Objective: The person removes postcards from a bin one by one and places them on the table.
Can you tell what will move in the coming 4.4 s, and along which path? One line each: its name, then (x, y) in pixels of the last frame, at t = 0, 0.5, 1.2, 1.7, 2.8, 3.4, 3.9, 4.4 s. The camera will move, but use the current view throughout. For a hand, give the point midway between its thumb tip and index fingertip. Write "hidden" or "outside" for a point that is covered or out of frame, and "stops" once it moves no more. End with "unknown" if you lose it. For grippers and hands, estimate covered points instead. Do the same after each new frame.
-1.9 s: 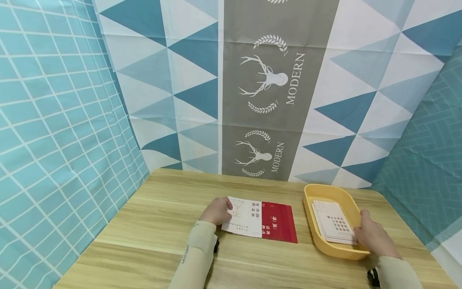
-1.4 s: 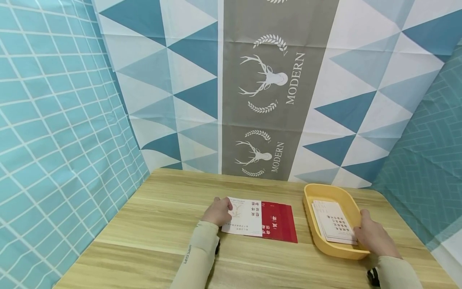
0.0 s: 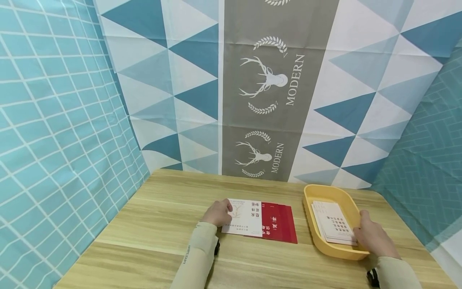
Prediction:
left hand: (225, 217) (225, 215) (258, 214) (332, 245) (337, 244) (335, 242) stops

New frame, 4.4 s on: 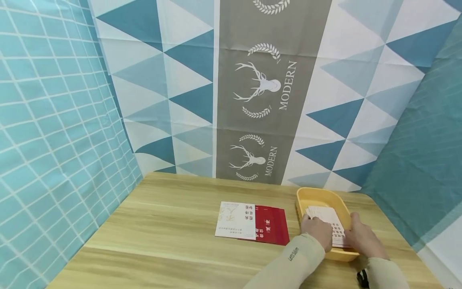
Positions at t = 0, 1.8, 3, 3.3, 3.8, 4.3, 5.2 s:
white postcard with rows of small red Chinese text: (329, 224) (328, 207) (226, 196) (224, 206) (223, 214) (222, 215) (221, 218)
left hand: (325, 241) (314, 217) (210, 196) (210, 205) (210, 214) (209, 212) (207, 217)

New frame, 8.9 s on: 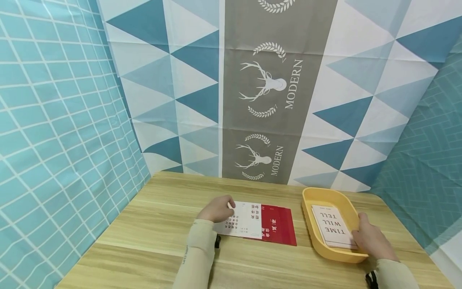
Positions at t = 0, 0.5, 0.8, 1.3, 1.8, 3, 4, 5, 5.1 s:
white TIME WILL TELL postcard: (334, 226) (334, 226) (334, 226) (334, 220) (335, 222) (339, 225) (343, 208) (226, 199) (225, 202)
left hand: (230, 212) (311, 237) (336, 242) (337, 242) (334, 244) (335, 234) (329, 220) (214, 196) (213, 198)

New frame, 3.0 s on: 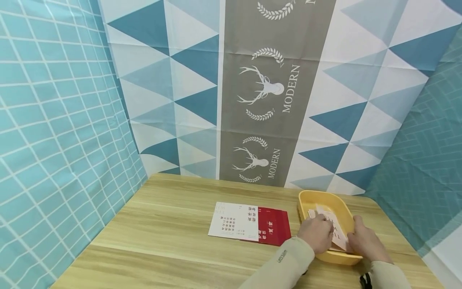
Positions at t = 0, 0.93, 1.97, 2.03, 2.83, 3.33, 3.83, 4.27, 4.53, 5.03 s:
white TIME WILL TELL postcard: (335, 227) (338, 210) (224, 201) (222, 204) (217, 209) (217, 216) stops
left hand: (331, 236) (324, 223) (212, 198) (210, 200) (207, 205) (206, 213) stops

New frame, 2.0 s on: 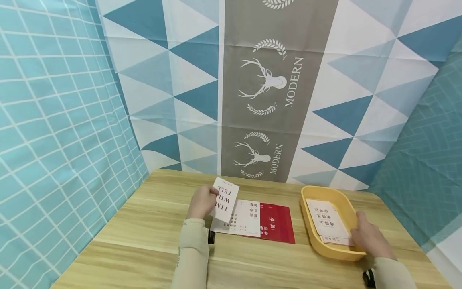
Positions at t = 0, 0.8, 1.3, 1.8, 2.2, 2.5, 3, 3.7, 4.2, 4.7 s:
white TIME WILL TELL postcard: (224, 200) (219, 206) (219, 212) (219, 212) stops
left hand: (212, 197) (209, 202) (208, 209) (207, 209) (207, 211) (207, 212) (206, 210) (206, 213) stops

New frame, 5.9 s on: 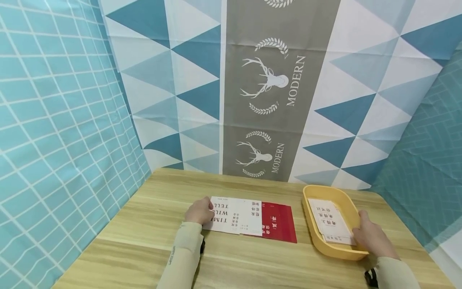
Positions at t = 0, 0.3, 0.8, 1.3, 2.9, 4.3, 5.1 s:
white postcard with three lines of red Chinese characters: (328, 218) (328, 218) (328, 218) (328, 218) (328, 215) (340, 206) (228, 180)
left hand: (207, 213) (213, 206) (303, 234) (337, 242) (329, 239) (329, 216) (217, 178)

